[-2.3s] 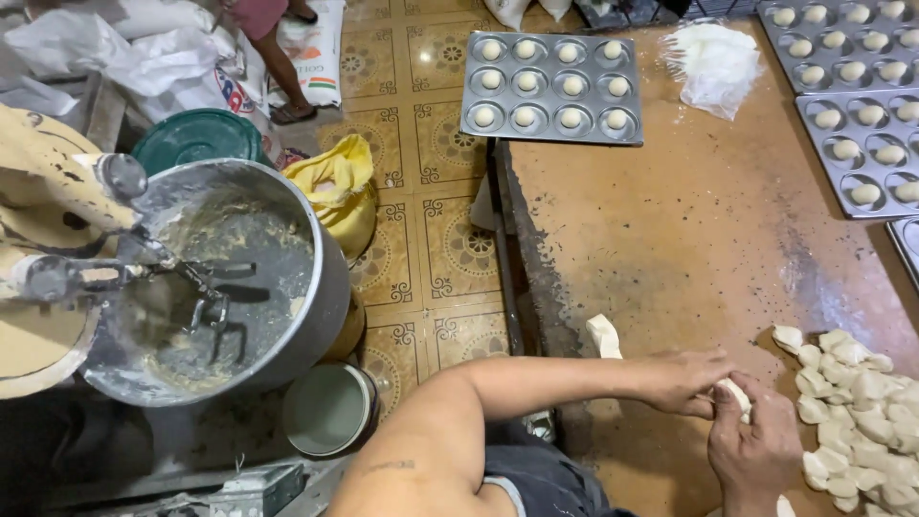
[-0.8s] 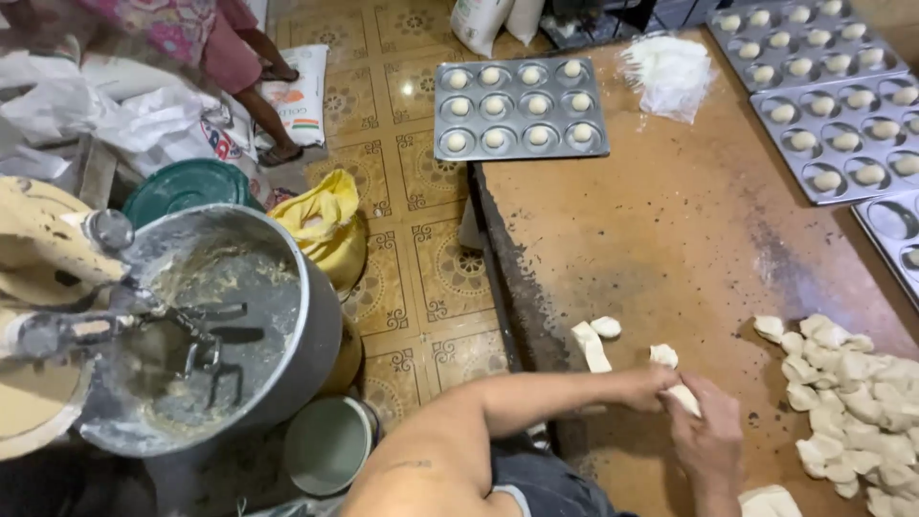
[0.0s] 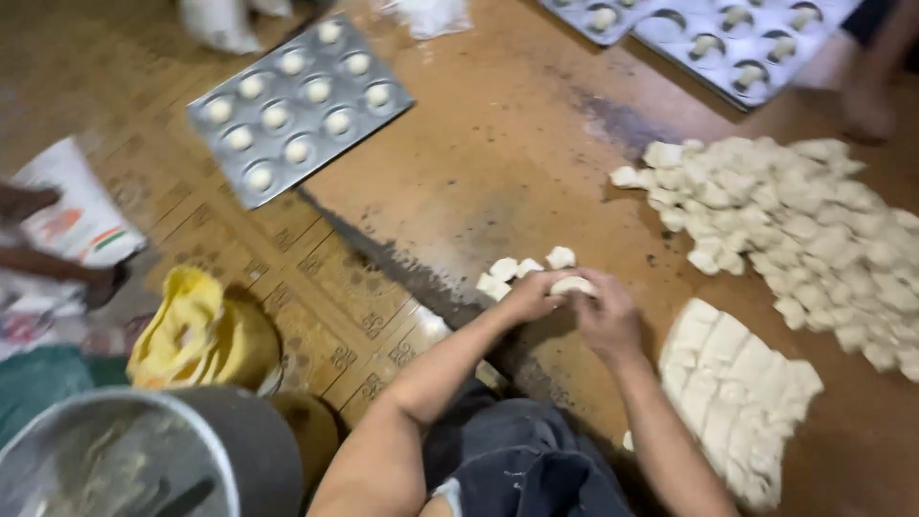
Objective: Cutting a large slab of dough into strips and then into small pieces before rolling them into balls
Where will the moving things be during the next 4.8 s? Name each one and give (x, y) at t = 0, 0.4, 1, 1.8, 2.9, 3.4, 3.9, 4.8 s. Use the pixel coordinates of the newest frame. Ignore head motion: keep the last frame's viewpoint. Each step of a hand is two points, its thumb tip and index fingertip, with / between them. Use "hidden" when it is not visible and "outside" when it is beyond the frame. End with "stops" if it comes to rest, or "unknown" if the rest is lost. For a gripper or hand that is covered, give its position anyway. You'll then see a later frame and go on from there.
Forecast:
strip of dough: (570, 287) (555, 300) (563, 291) (582, 299) (588, 304) (598, 307) (625, 334) hidden
bunch of small dough pieces: hidden hidden (532, 266) (532, 266) (532, 266) (532, 266) (532, 266) (562, 286)
left hand: (573, 300)/(583, 272) (558, 314)/(586, 263) (578, 321)/(582, 293) (550, 315)/(601, 257) (582, 309)/(594, 307) (587, 316)/(625, 259) (622, 353)/(653, 296) (550, 281)/(567, 244)
right hand: (576, 288)/(578, 276) (574, 308)/(603, 276) (565, 313)/(596, 267) (561, 306)/(580, 282) (578, 303)/(588, 292) (597, 312)/(603, 303) (617, 338)/(649, 306) (565, 314)/(609, 266)

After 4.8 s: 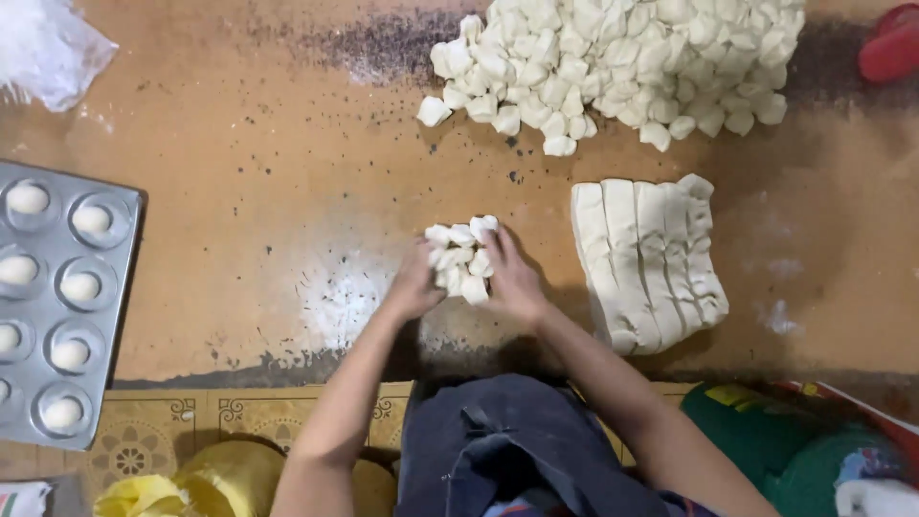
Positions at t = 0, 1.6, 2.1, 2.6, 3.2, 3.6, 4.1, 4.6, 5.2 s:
strip of dough: hidden (610, 327) (577, 319) (620, 326) (640, 314) (634, 305) (595, 294) (565, 312) (552, 307)
left hand: (446, 285)/(434, 237) (550, 339)/(557, 287) (582, 307)/(591, 279) (629, 325)/(625, 315) (618, 311)/(609, 308) (592, 255)/(590, 246) (608, 317)/(605, 277) (581, 317)/(591, 310) (574, 305)/(583, 295)
right hand: (482, 299)/(487, 228) (637, 335)/(658, 328) (600, 314)/(602, 297) (608, 266)/(612, 232) (666, 290)/(674, 278) (681, 329)/(678, 323) (588, 307)/(598, 243) (561, 263)/(576, 233) (558, 258)/(574, 237)

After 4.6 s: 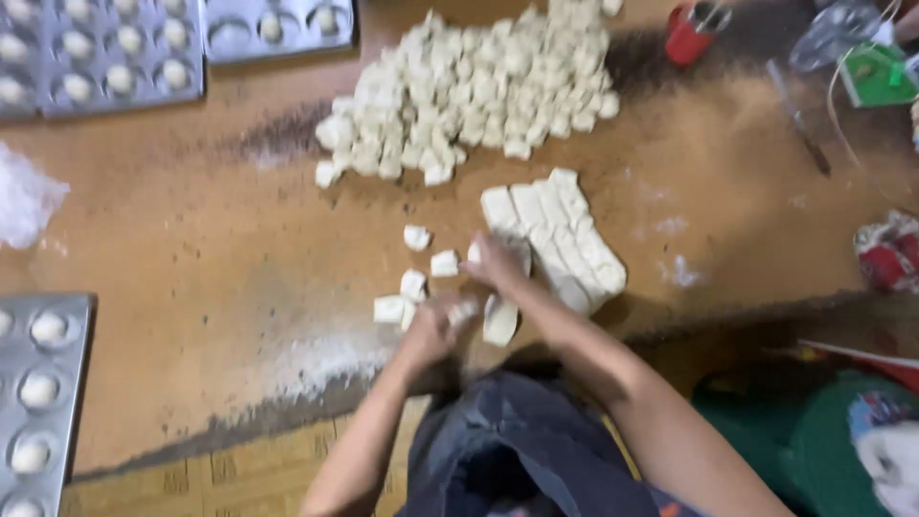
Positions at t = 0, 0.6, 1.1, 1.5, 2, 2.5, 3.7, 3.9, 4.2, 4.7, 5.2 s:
strip of dough: (454, 316) (442, 315) (430, 289) (449, 307) (453, 284) (439, 270) (488, 308) (448, 275) (455, 281) hidden hidden
left hand: (467, 316)/(474, 308) (458, 307)/(464, 297) (437, 296)/(435, 280) (471, 315)/(466, 311) (463, 295)/(464, 300) (452, 284)/(441, 248) (494, 301)/(481, 323) (476, 302)/(456, 250) (464, 303)/(462, 283) (386, 319)/(349, 278) (424, 183)/(419, 185)
right hand: (460, 282)/(466, 252) (448, 275)/(457, 254) (423, 296)/(417, 274) (453, 274)/(462, 243) (445, 272)/(458, 263) (436, 285)/(437, 267) (469, 260)/(486, 255) (463, 289)/(462, 246) (445, 290)/(446, 269) (440, 299)/(456, 241) (419, 197)/(420, 175)

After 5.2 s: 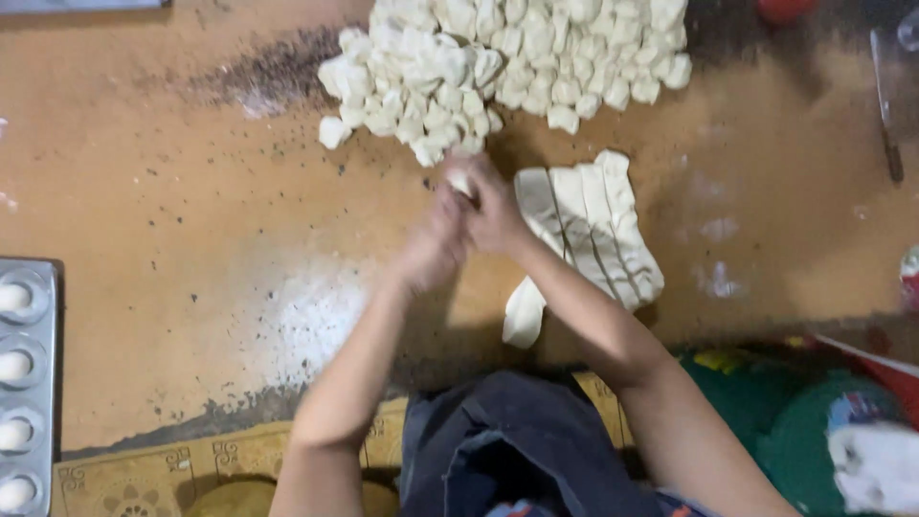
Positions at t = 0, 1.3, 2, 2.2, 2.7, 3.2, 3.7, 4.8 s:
strip of dough: (543, 230) (478, 341) (500, 342) (490, 328) (474, 341) (475, 328) (461, 313) (452, 312)
left hand: (473, 184)/(460, 173) (528, 323)/(516, 275) (563, 338)/(552, 344) (539, 332)/(526, 282) (545, 335)/(533, 343) (519, 307)/(515, 304) (483, 304)/(489, 262) (478, 324)/(472, 271)
right hand: (453, 177)/(457, 151) (500, 336)/(506, 332) (537, 277)/(556, 265) (534, 306)/(538, 263) (521, 286)/(539, 273) (511, 309)/(517, 294) (499, 321)/(500, 313) (484, 316)/(488, 281)

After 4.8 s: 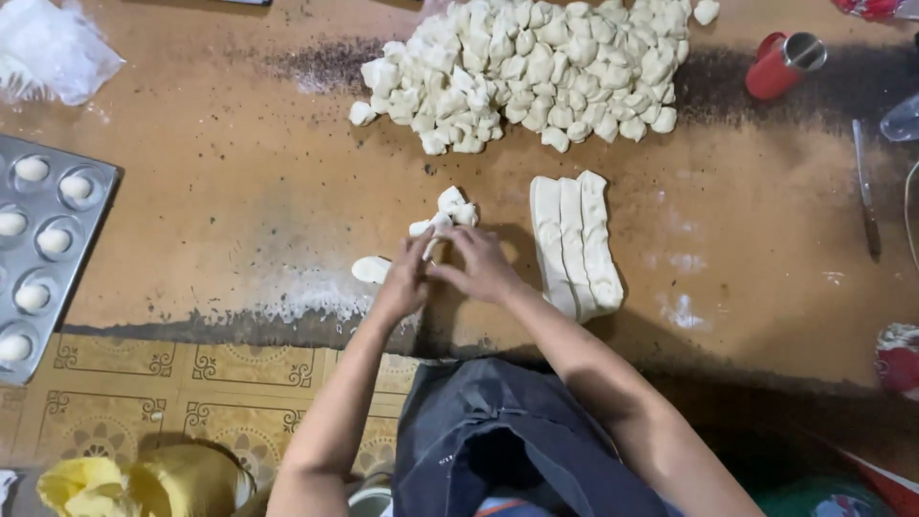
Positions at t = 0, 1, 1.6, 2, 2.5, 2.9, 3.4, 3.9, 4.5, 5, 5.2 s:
strip of dough: (409, 266) (430, 261) (443, 264) (469, 265) (449, 258) (418, 265) (468, 253) (451, 244) (465, 262) (474, 271) (436, 255)
left hand: (433, 287)/(434, 234) (436, 277)/(440, 249) (439, 277)/(439, 212) (474, 281)/(476, 263) (470, 273)/(439, 217) (407, 219)/(382, 189) (470, 266)/(482, 239) (466, 281)/(465, 241) (480, 281)/(488, 256) (471, 291)/(461, 292) (450, 267)/(444, 253)
right hand: (436, 274)/(444, 243) (421, 270)/(421, 244) (440, 273)/(441, 240) (453, 260)/(460, 246) (470, 267)/(495, 220) (442, 305)/(442, 259) (453, 257)/(456, 229) (469, 270)/(480, 229) (467, 250)/(483, 229) (467, 248)/(482, 257) (466, 239)/(479, 204)

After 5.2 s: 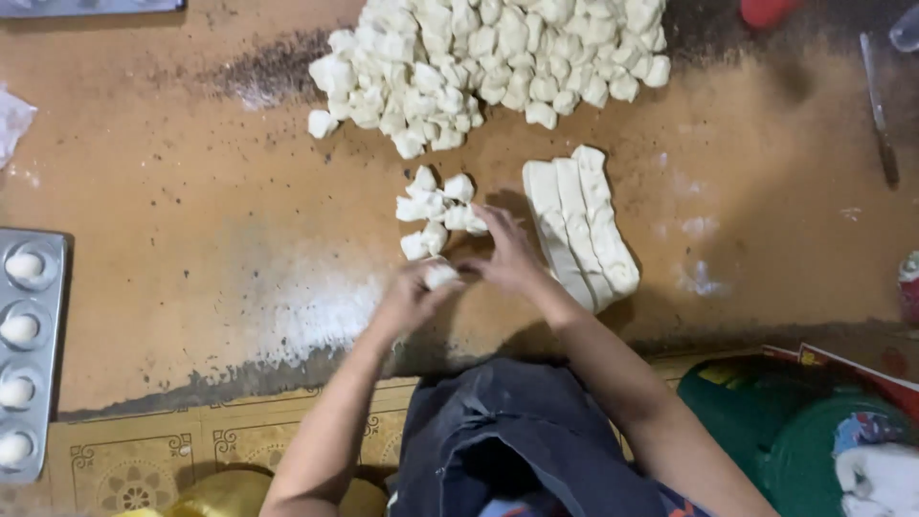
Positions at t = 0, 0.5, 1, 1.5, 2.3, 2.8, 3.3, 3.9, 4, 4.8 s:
strip of dough: (550, 231) (550, 231) (552, 231) (546, 274) (462, 290) (477, 298) (469, 286) (450, 286) (460, 300) (458, 304)
bunch of small dough pieces: (437, 213) (455, 110) hidden hidden hidden hidden hidden hidden hidden hidden
left hand: (457, 285)/(448, 270) (445, 159)/(444, 98) (522, 309)/(518, 284) (548, 324)/(566, 295) (512, 283)/(490, 238) (538, 294)/(536, 287) (501, 290)/(506, 245) (483, 298)/(490, 247) (497, 280)/(499, 268) (514, 310)/(509, 319)
right hand: (466, 244)/(474, 203) (462, 147)/(483, 94) (515, 159)/(526, 139) (554, 234)/(567, 217) (478, 292)/(482, 279) (525, 284)/(531, 273) (512, 299)/(510, 291) (495, 301)/(491, 290) (495, 285)/(495, 269) (498, 269)/(513, 251)

